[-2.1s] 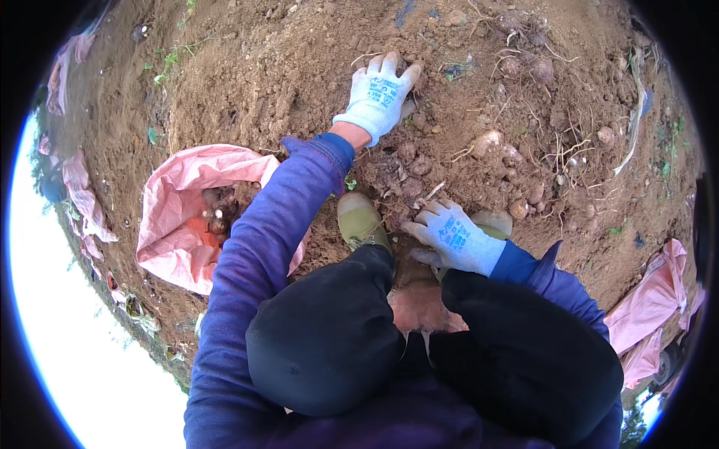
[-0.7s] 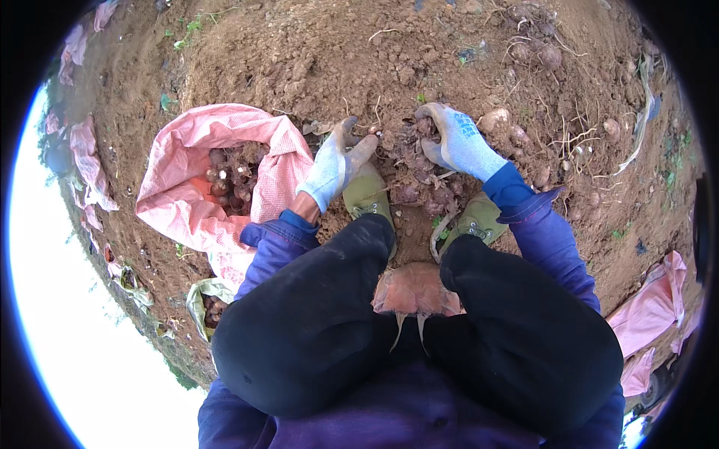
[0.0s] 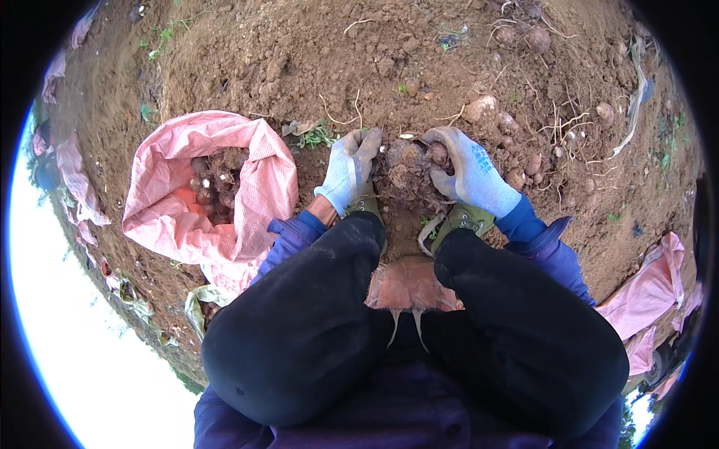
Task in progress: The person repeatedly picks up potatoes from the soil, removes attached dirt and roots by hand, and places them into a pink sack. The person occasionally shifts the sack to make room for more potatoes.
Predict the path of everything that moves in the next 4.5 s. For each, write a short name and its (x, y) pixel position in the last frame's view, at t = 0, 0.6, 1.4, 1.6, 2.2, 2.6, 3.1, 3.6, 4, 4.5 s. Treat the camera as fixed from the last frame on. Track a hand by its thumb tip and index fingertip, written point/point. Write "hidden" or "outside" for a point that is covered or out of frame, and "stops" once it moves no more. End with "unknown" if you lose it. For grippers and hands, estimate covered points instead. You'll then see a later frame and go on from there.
dark muddy tuber clump with white cuts: (404, 163) (397, 162) (350, 140) (361, 162) (274, 32) hidden hidden hidden hidden hidden
cluster of round brown tubers: (415, 173) (415, 173) (415, 173) (415, 173) (415, 173) (415, 173) (415, 173) (418, 134) (499, 103) (524, 114)
left hand: (372, 129)/(373, 145) (410, 185)/(398, 130) (382, 169)/(374, 132) (367, 168)/(365, 133) (351, 120)/(342, 85) (383, 112)/(381, 103) (377, 104)/(374, 98) (407, 139)/(404, 110) (371, 106)/(357, 85) (386, 116)/(383, 109)
right hand: (438, 171)/(428, 136) (419, 187)/(415, 154) (384, 109)/(367, 60) (390, 182)/(389, 109) (430, 129)/(435, 106) (440, 119)/(438, 101) (448, 111)/(456, 93) (451, 102)/(447, 95) (516, 82)/(506, 71) (536, 85)/(527, 77)

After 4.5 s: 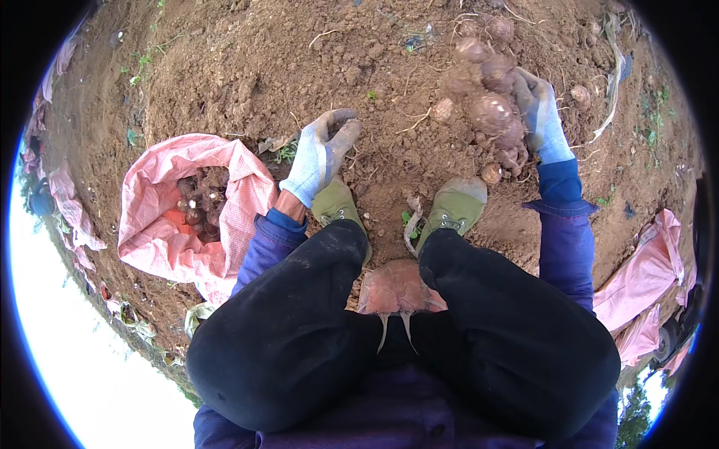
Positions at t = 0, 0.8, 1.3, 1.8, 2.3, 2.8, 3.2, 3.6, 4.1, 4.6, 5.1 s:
cluster of round brown tubers: (494, 107) (387, 122) (388, 222) (358, 158) (241, 131) (213, 196) (213, 196) (213, 196) (213, 196) (213, 196) hidden
pale oblong tuber: (451, 108) (451, 108) (451, 108) (451, 108) (451, 108) (451, 108) (451, 108) (479, 126) (422, 114) (369, 150) hidden
round brown tuber: hidden (392, 30) (409, 35) (459, 101) (435, 130) (451, 110) (375, 166) (364, 172) (372, 174) (347, 173) hidden
small bunch of brown tubers: (491, 174) (491, 174) (491, 174) (491, 174) (491, 174) (491, 174) (491, 174) (491, 174) (487, 165) (484, 157) (494, 128)
left hand: (355, 124)/(354, 117) (388, 142)/(390, 119) (367, 228)/(384, 199) (364, 181)/(373, 157) (220, 139)/(242, 109) (197, 204)/(187, 187) (364, 145)/(370, 131) (363, 140)/(378, 143) (385, 153)/(388, 105) (349, 131)/(373, 124) (205, 177)/(197, 156)
right hand: (504, 76)/(496, 69) (420, 91)/(408, 70) (405, 49)/(410, 19) (445, 112)/(458, 86) (422, 131)/(424, 95) (443, 120)/(445, 93) (406, 170)/(411, 124) (471, 140)/(483, 106) (461, 128)/(455, 101) (492, 168)/(485, 132) (494, 143)/(500, 117)

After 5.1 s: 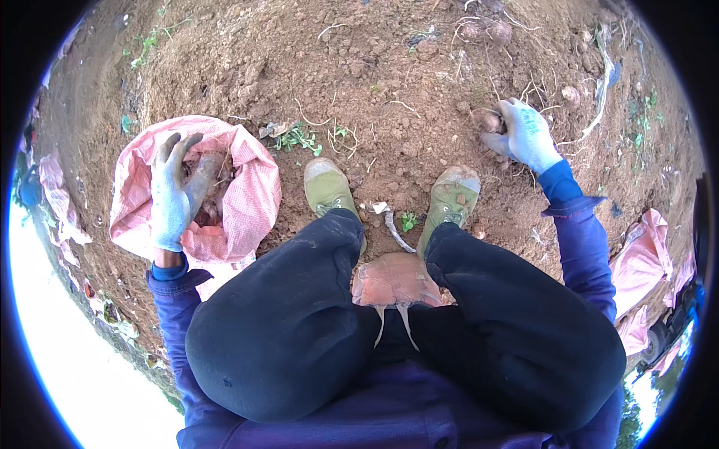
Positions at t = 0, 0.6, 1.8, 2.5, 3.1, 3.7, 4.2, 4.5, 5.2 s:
small bunch of brown tubers: (490, 122) (395, 117) (387, 138) (243, 141) (217, 144) hidden hidden hidden hidden
tuber cluster with long roots: (484, 25) (484, 25) (484, 25) (484, 25) (437, 51) (401, 89) (394, 104) (406, 77) (397, 79)
left hand: (206, 154)/(199, 133) (391, 139)/(393, 97) (356, 140)/(357, 106) (224, 129)/(235, 116) (368, 61)/(356, 39) (367, 63)/(387, 70) (375, 111)/(369, 109) (355, 112)/(343, 74) (397, 102)/(391, 95)
right hand: (490, 138)/(495, 114) (403, 153)/(410, 107) (406, 116)/(403, 85) (478, 64)/(487, 30) (502, 66)/(470, 50) (415, 135)/(420, 95) (409, 134)/(413, 84) (414, 93)/(419, 62) (408, 99)/(414, 75)

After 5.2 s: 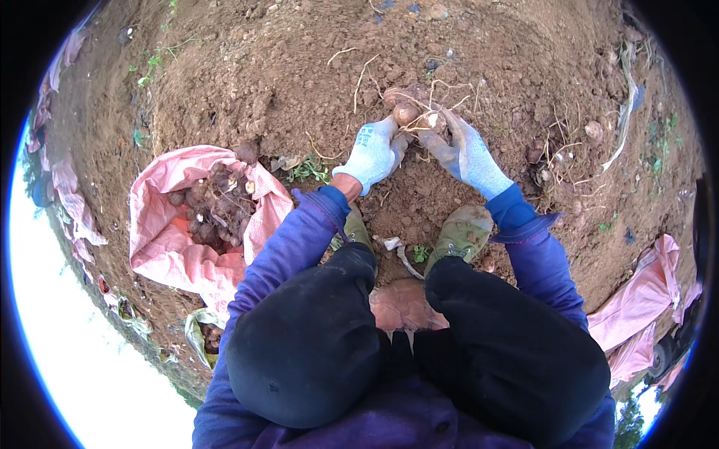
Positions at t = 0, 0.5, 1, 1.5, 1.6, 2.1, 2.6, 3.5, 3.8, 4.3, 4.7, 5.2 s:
tuber cluster with long roots: (412, 110) (417, 110) (400, 113) (392, 126) (391, 125) (383, 130) (403, 138) (398, 126) (405, 129) (396, 175) (315, 169) (225, 207)
left hand: (412, 135)/(405, 126) (375, 207)/(383, 186) (411, 134)/(410, 138) (369, 155)/(384, 128) (370, 156)/(381, 132) (391, 212)/(388, 205) (370, 139)/(384, 101) (382, 127)/(385, 122) (376, 135)/(379, 132) (372, 194)/(403, 152) (308, 197)/(324, 132) (218, 192)/(196, 168)
right hand: (423, 134)/(430, 105) (421, 138)/(434, 105) (414, 157)/(418, 109) (412, 174)/(406, 130) (411, 174)/(406, 132) (404, 171)/(403, 136) (469, 145)/(436, 143) (424, 132)/(426, 107) (456, 122)/(468, 105) (434, 162)/(430, 139) (446, 150)/(443, 117) (442, 161)/(438, 139)

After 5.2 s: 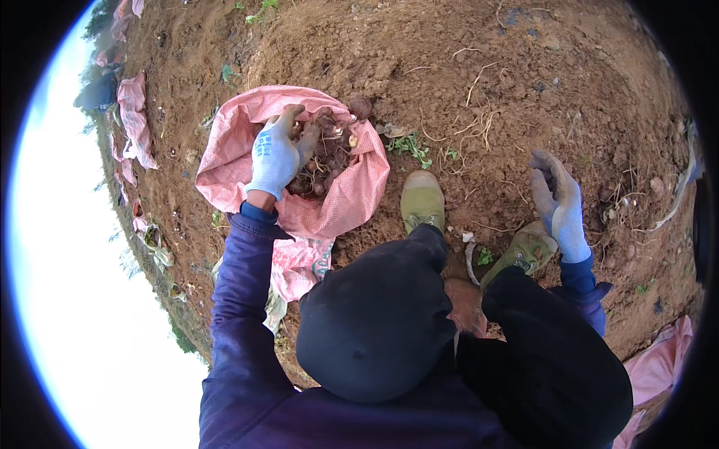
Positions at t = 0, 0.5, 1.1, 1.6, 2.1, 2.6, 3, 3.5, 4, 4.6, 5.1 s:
large tapered reddish tuber: (657, 186) (657, 186) (671, 185) (566, 142) (565, 139) (512, 132) (483, 183) (467, 171) (451, 167) (462, 170) (461, 175)
tuber clump with white cut tip: (625, 205) (625, 205) (625, 205) (625, 205) (625, 205) (625, 205) (625, 205) (618, 200) (558, 148) stops
left hand: (315, 136)/(298, 108) (282, 146)/(270, 131) (398, 128)/(390, 103) (549, 119)/(543, 109) (527, 188)/(516, 189) (520, 142)/(510, 124) (495, 166)/(493, 165) (467, 133)/(479, 145) (447, 120)/(467, 144) (463, 121)/(487, 158) (465, 130)/(483, 166)
right hand: (536, 172)/(535, 152) (633, 218)/(647, 203) (677, 204)/(678, 176) (591, 152)/(572, 118) (556, 125)/(559, 131) (497, 164)/(508, 147) (564, 159)/(565, 156) (603, 201)/(617, 186) (601, 188)/(608, 187) (617, 200)/(616, 186) (611, 246)/(610, 214)

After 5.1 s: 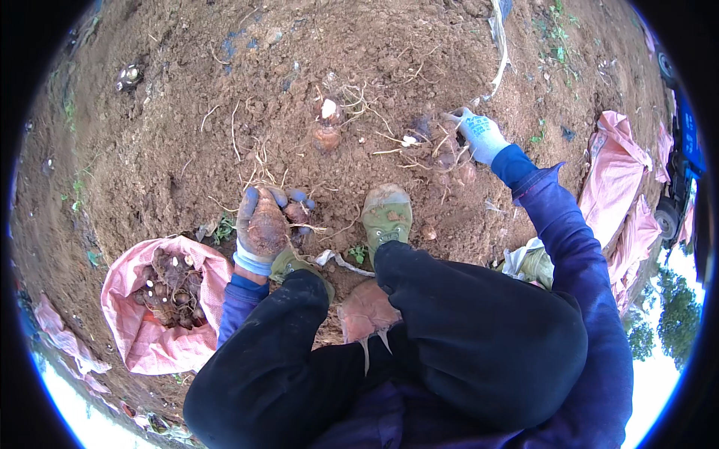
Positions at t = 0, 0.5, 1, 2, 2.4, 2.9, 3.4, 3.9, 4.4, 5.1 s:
large tapered reddish tuber: (267, 224) (275, 223) (276, 228) (290, 227) (193, 260) (156, 316) hidden hidden hidden hidden
tuber clump with white cut tip: (327, 125) (327, 125) (327, 125) (327, 125) (327, 125) (318, 95) (272, 180) (141, 256) hidden hidden
small knobby tuber: hidden hidden hidden hidden hidden hidden (119, 217) (119, 217) (127, 199) hidden
strip of white and blue plastic: (499, 28) (499, 38) (496, 30) (449, 25) stops
left hand: (242, 188)/(278, 201) (254, 186)/(287, 203) (255, 190)/(294, 199) (268, 196)/(306, 169) (162, 236)/(190, 207) (132, 301)/(121, 297) (293, 186)/(271, 169) (154, 238)/(146, 244) (132, 194)/(122, 200) (133, 308)/(122, 303)
right hand: (470, 139)/(446, 116) (443, 133)/(437, 121) (463, 125)/(466, 117) (335, 182)/(326, 162) (323, 146)/(312, 100) (319, 115)/(319, 93) (296, 200)/(306, 192) (357, 81)/(362, 101) (307, 213)/(315, 200) (474, 126)/(479, 105)

